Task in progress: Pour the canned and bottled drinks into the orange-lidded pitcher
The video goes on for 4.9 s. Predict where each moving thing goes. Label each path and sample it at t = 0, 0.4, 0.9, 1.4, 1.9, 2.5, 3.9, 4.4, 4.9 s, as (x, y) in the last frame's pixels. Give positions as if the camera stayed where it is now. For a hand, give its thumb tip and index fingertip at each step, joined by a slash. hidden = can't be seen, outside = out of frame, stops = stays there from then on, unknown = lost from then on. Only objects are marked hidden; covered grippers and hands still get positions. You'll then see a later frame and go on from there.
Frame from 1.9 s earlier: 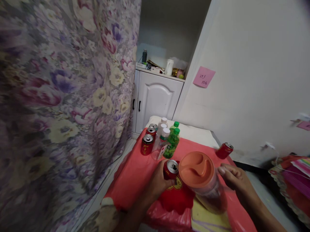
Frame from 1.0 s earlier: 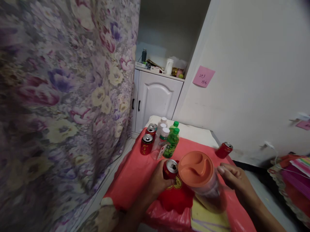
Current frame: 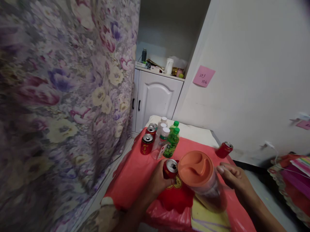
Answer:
clear pitcher with orange lid: (201, 180) (201, 179) (201, 179) (201, 179) (201, 179) (200, 179) (200, 179) (200, 179) (207, 180)
right hand: (217, 166)/(231, 178) (217, 165)/(231, 178) (217, 165)/(230, 178) (218, 165)/(231, 178) (217, 165)/(230, 178) (216, 164)/(230, 177) (215, 164)/(228, 177) (215, 164)/(229, 177) (230, 171)/(241, 185)

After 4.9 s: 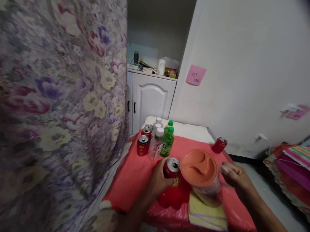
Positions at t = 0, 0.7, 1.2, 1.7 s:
clear pitcher with orange lid: (201, 176) (223, 180) (222, 176) (214, 171)
left hand: (177, 181)/(173, 161) (180, 176)/(173, 157) stops
right hand: (221, 165)/(232, 178) (253, 176)/(253, 188) (254, 174)/(256, 186) (242, 169)/(243, 183)

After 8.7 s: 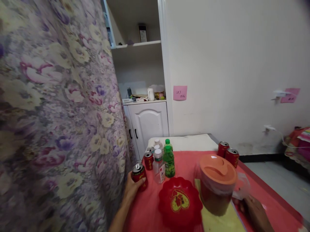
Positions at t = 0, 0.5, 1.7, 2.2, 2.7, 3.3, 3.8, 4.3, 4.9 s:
clear pitcher with orange lid: (217, 185) (217, 185) (217, 185) (217, 185) (216, 183) (209, 181) (212, 190) (208, 197) (208, 198)
red can with black top band: (139, 177) (156, 187) (171, 185) (174, 186) (174, 187) (174, 185) (175, 185) (176, 189) (175, 190)
left hand: (144, 176)/(135, 171) (161, 189)/(153, 174) (177, 190)/(168, 170) (177, 190)/(169, 170) (181, 195)/(173, 173) (178, 189)/(172, 170) (181, 197)/(174, 174) (182, 205)/(176, 178) (183, 207)/(177, 179)
right hand: (241, 193)/(240, 207) (240, 191)/(238, 203) (239, 191)/(239, 202) (241, 189)/(238, 194) (245, 174)/(241, 189) (234, 171)/(240, 187) (235, 168)/(243, 185) (223, 171)/(236, 187) (218, 169)/(235, 183)

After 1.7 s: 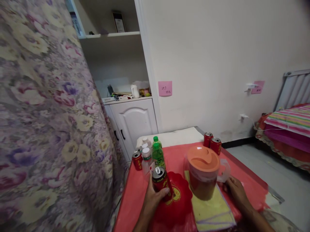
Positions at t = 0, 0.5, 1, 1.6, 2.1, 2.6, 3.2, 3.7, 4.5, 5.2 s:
clear pitcher with orange lid: (203, 173) (203, 173) (203, 173) (197, 173) (199, 181) (196, 189) stops
red can with black top band: (161, 184) (164, 184) (164, 184) (164, 183) (165, 183) (166, 187) stops
left hand: (167, 188)/(157, 168) (167, 187)/(159, 168) (171, 192)/(162, 171) (168, 187)/(161, 168) (171, 194)/(164, 172) (172, 201)/(166, 175) (173, 203)/(166, 177) (173, 203)/(166, 177) (171, 205)/(165, 178) (172, 206)/(166, 179)
right hand: (223, 176)/(223, 186) (224, 174)/(222, 179) (226, 161)/(224, 174) (217, 159)/(223, 173) (217, 157)/(224, 171) (207, 162)/(219, 174) (202, 161)/(218, 171) stops

